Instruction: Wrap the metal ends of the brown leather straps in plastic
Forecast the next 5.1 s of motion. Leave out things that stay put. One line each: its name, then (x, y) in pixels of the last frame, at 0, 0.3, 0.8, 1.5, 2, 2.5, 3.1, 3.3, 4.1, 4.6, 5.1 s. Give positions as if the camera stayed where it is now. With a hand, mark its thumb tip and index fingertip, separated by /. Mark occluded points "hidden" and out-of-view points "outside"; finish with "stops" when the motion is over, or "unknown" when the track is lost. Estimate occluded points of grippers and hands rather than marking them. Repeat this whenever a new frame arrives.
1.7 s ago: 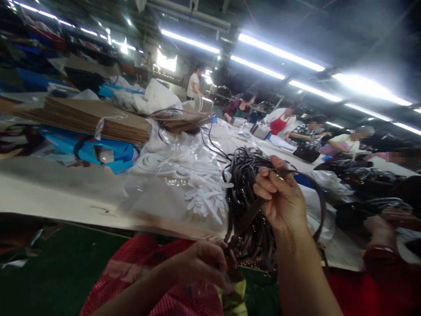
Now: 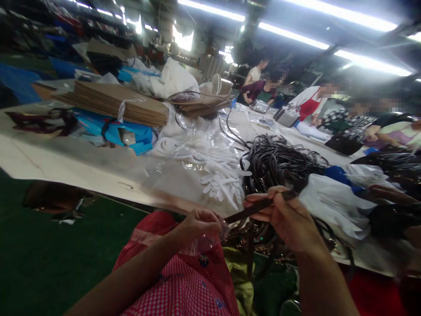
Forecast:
brown leather strap with metal ends: (257, 207) (286, 200) (278, 206) (262, 210) (258, 200) (229, 218) (210, 235) (213, 233) (223, 221) (223, 201) (209, 165)
clear plastic sleeve: (203, 243) (206, 240) (207, 247) (203, 249) hidden hidden (174, 253) (174, 253) (195, 239) (181, 230) (157, 231)
left hand: (222, 229)/(220, 232) (220, 233)/(214, 231) (222, 242)/(218, 238) (223, 232)/(225, 235) unknown
right hand: (275, 196)/(269, 198) (313, 189)/(304, 188) (301, 188)/(293, 190) (278, 195)/(272, 196) (255, 203)/(237, 199) (258, 202)/(245, 202) (231, 210)/(222, 203) (237, 208)/(225, 201) (228, 209)/(216, 197) (230, 193)/(220, 193) (196, 169)/(184, 158)

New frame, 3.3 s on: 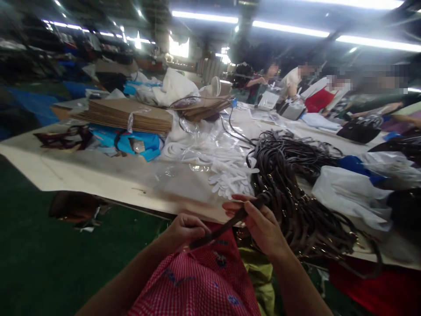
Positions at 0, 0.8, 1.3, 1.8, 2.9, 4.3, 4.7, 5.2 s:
brown leather strap with metal ends: (225, 227) (233, 215) (232, 195) (215, 162) (252, 138) (270, 138) (272, 140) (276, 146)
clear plastic sleeve: (189, 248) (209, 234) (195, 225) (174, 223) (207, 208) (227, 194) (225, 197) (249, 181)
left hand: (208, 233)/(209, 234) (232, 210)/(234, 212) (225, 212)/(229, 216) (202, 167)/(206, 184) (248, 140)/(253, 152) (271, 145)/(267, 155) (270, 159)/(258, 162) (278, 154)/(266, 158)
right hand: (245, 201)/(233, 196) (237, 203)/(225, 193) (237, 187)/(227, 188) (204, 166)/(192, 158) (267, 118)/(250, 112) (282, 123)/(272, 120) (314, 111)/(280, 113) (278, 135)/(281, 134)

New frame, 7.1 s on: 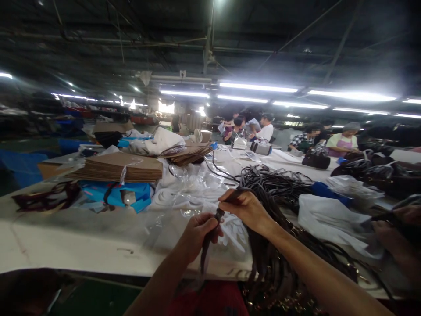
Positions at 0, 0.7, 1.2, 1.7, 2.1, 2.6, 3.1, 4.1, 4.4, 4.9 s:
brown leather strap with metal ends: (218, 215) (218, 229) (219, 236) (221, 235) (219, 239) (218, 233) (219, 235) (220, 230) (218, 226) (220, 233)
clear plastic sleeve: (203, 262) (203, 284) (206, 284) (208, 283) (210, 273) (206, 281) (207, 287) (204, 286) (205, 287) (210, 246)
left hand: (219, 218)/(221, 228) (218, 231)/(218, 232) (216, 233)/(213, 235) (218, 235)/(213, 237) (219, 234)/(213, 242) (220, 241)/(219, 246) (224, 241)/(212, 233) (224, 245)/(225, 235) (218, 236)/(217, 228) (219, 247)/(216, 221)
right hand: (218, 206)/(220, 206) (218, 215)/(218, 226) (224, 217)/(225, 219) (221, 217)/(225, 220) (216, 228)/(220, 232) (222, 215)/(226, 218) (221, 234)/(224, 226) (224, 239)/(226, 245) (231, 231)/(232, 237) (222, 242)/(225, 246)

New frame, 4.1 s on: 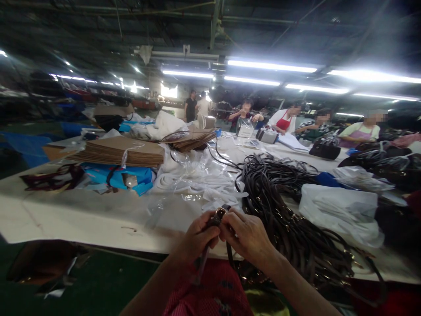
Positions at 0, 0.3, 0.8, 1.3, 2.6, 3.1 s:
brown leather strap with metal ends: (220, 215) (217, 211) (219, 217) (222, 218) (221, 229) (216, 220)
clear plastic sleeve: (201, 265) (202, 266) (208, 229) (209, 230) (208, 236) (204, 250)
left hand: (223, 229)/(225, 220) (217, 221)/(216, 212) (217, 231)/(216, 206) (220, 230)/(218, 211) (221, 242)/(218, 237) (216, 220)/(212, 220)
right hand: (223, 223)/(224, 229) (231, 216)/(231, 222) (221, 226)/(223, 230) (225, 228)/(222, 233) (221, 226)/(223, 225) (215, 217)/(215, 218)

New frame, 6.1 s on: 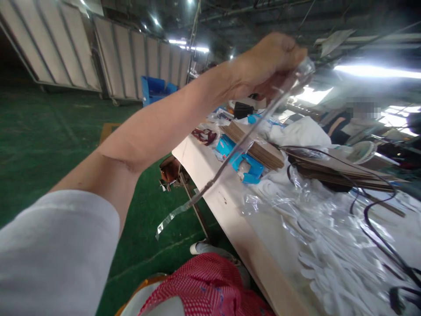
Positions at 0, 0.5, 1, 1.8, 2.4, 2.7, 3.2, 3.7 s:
brown leather strap with metal ends: (253, 133) (372, 112) (325, 147) outside hidden outside outside outside
clear plastic sleeve: (220, 171) (256, 203) (204, 184) (307, 208) (406, 238) (377, 243) (338, 237) (322, 239)
left hand: (308, 62)/(301, 71) (353, 112)/(333, 123) (263, 147)/(247, 149) outside/(384, 162) unknown

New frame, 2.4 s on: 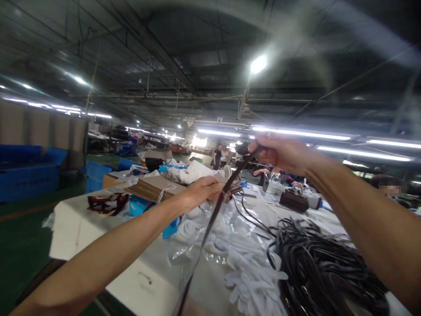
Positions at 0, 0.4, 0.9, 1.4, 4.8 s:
brown leather strap with metal ends: (230, 182) (226, 195) (225, 199) (247, 218) hidden
clear plastic sleeve: (200, 250) (202, 260) (201, 264) (195, 275) hidden
left hand: (228, 183)/(221, 189) (226, 184)/(224, 189) (230, 185)/(231, 191) (242, 222)/(241, 234) unknown
right hand: (248, 143)/(254, 146) (233, 172)/(237, 170) (224, 184)/(229, 191) (258, 219)/(262, 215) unknown

